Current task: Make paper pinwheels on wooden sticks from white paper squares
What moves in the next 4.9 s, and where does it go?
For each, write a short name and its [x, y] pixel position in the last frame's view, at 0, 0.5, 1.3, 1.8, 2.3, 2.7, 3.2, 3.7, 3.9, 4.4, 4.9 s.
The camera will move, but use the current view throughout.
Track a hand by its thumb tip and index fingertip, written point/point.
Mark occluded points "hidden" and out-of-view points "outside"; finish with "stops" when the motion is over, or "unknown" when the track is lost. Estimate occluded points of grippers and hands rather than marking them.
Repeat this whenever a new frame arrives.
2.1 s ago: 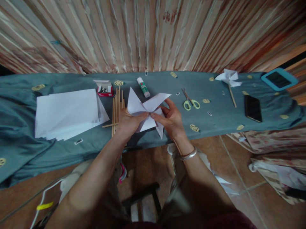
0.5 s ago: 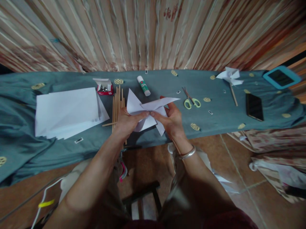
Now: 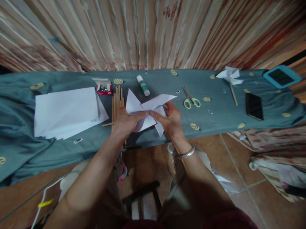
white paper pinwheel: [149, 112] [149, 112] [149, 111] [149, 111] [150, 113] [174, 114] [168, 126] [186, 156] [189, 161] [178, 153] [178, 152]
wooden stick: [113, 123] [113, 123] [113, 123] [113, 123] [113, 123] [113, 123] [142, 115] [157, 126] [161, 130] [164, 129] [166, 130]
left hand: [151, 112]/[144, 108] [150, 112]/[143, 108] [149, 112]/[143, 108] [149, 113]/[144, 108] [151, 113]/[146, 110] [135, 106]/[137, 105] [148, 115]/[151, 114] [162, 130]/[158, 127] [165, 134]/[164, 131] [168, 134]/[167, 133] [168, 134]/[169, 130]
right hand: [149, 111]/[157, 102] [150, 111]/[156, 102] [149, 111]/[157, 103] [149, 111]/[158, 102] [151, 114]/[156, 105] [177, 115]/[180, 103] [174, 127]/[177, 108] [191, 147]/[219, 122] [189, 152]/[219, 127] [187, 144]/[216, 123] [185, 142]/[210, 118]

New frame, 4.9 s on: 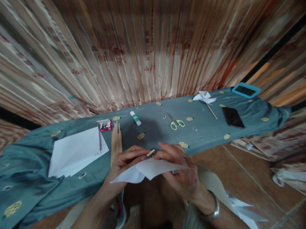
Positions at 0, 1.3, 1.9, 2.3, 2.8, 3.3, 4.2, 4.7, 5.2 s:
white paper pinwheel: [150, 169] [150, 172] [148, 172] [148, 172] [149, 170] [146, 162] [139, 161] [139, 168] [140, 167]
wooden stick: [149, 154] [150, 158] [149, 158] [149, 158] [150, 159] hidden hidden [131, 196] [134, 198]
left hand: [148, 157]/[151, 154] [147, 160]/[150, 157] [147, 161]/[149, 157] [147, 160]/[149, 157] [148, 162]/[149, 158] [144, 159]/[142, 159] unknown
right hand: [161, 161]/[160, 144] [160, 162]/[155, 149] [158, 163]/[154, 151] [159, 163]/[154, 150] [159, 163]/[155, 147] [151, 158]/[150, 148] [140, 160]/[139, 157] [140, 169]/[141, 165] [142, 167]/[141, 164]

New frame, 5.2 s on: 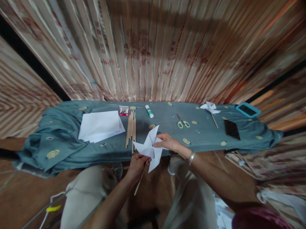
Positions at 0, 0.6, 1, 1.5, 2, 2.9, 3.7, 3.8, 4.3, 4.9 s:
right hand: [153, 146]/[152, 145] [150, 145]/[151, 143] [150, 145]/[152, 144] [150, 145]/[152, 144] [150, 144]/[152, 145] [151, 145]/[152, 144] [151, 144]/[152, 144] [151, 144]/[152, 144] [150, 144]/[153, 143] [149, 141]/[154, 139]

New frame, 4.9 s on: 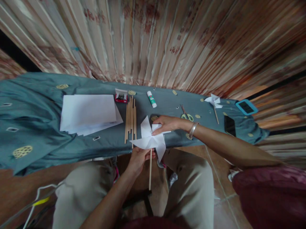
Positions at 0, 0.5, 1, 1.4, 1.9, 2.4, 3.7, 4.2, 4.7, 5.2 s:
white paper pinwheel: [151, 136] [151, 118] [154, 95] [157, 90] [160, 91] [161, 89] [163, 92] [158, 88] [167, 93] [172, 96]
wooden stick: [151, 163] [153, 146] [156, 120] [156, 113] [156, 114] [157, 117] [161, 115] [159, 112] [163, 115] [166, 122]
left hand: [156, 147]/[153, 147] [151, 128]/[150, 129] [158, 105]/[152, 103] [157, 114]/[154, 112] [160, 115]/[155, 112] [161, 113]/[157, 111] [165, 115]/[161, 112] [163, 112]/[159, 109] [167, 116]/[163, 113] [171, 118]/[167, 117]
right hand: [153, 136]/[157, 134] [180, 104]/[176, 101] [158, 128]/[154, 128] [154, 122]/[154, 121] [168, 110]/[167, 105] [169, 109]/[167, 106] [177, 109]/[174, 106] [157, 123]/[155, 122] [176, 111]/[175, 109] [174, 112]/[171, 112]

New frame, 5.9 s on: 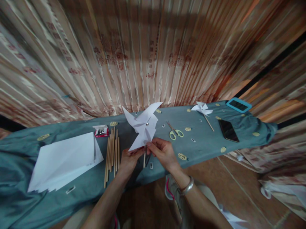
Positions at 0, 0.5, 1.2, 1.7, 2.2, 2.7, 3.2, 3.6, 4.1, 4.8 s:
white paper pinwheel: [146, 124] [146, 124] [145, 124] [146, 125] [147, 124] [144, 125] [144, 123] [136, 121] [165, 104] [196, 109]
wooden stick: [145, 150] [145, 149] [144, 147] [145, 153] [145, 149] [145, 147] [144, 152] [143, 146] [166, 127] [200, 121]
right hand: [146, 143]/[148, 150] [165, 131]/[165, 126] [154, 137]/[158, 144] [145, 144]/[145, 150] [170, 130]/[168, 133] [159, 137]/[159, 139] [145, 147]/[147, 153] [141, 156]/[142, 157] [162, 135]/[164, 140] [199, 125]/[202, 128]

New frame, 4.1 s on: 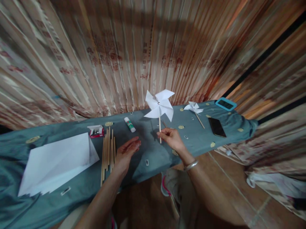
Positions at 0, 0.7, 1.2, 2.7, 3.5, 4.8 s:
white paper pinwheel: [159, 104] [187, 108] [187, 110] [179, 113] stops
wooden stick: [160, 125] [191, 119] [192, 121] [185, 124] stops
green and white glue stick: [130, 125] [130, 125] [130, 125] [126, 127] [102, 141] [91, 155]
white paper square: [57, 160] [57, 160] [57, 160] [47, 161] [41, 161] [48, 161]
left hand: [140, 143]/[138, 138] [141, 145]/[138, 141] [138, 147]/[137, 143] [76, 161]/[81, 161] [73, 160]/[73, 162] [66, 150]/[66, 149]
right hand: [156, 133]/[159, 137] [191, 124]/[194, 126] [193, 123]/[197, 126] [131, 134]/[131, 125] [112, 146]/[109, 140] [118, 148]/[116, 141]

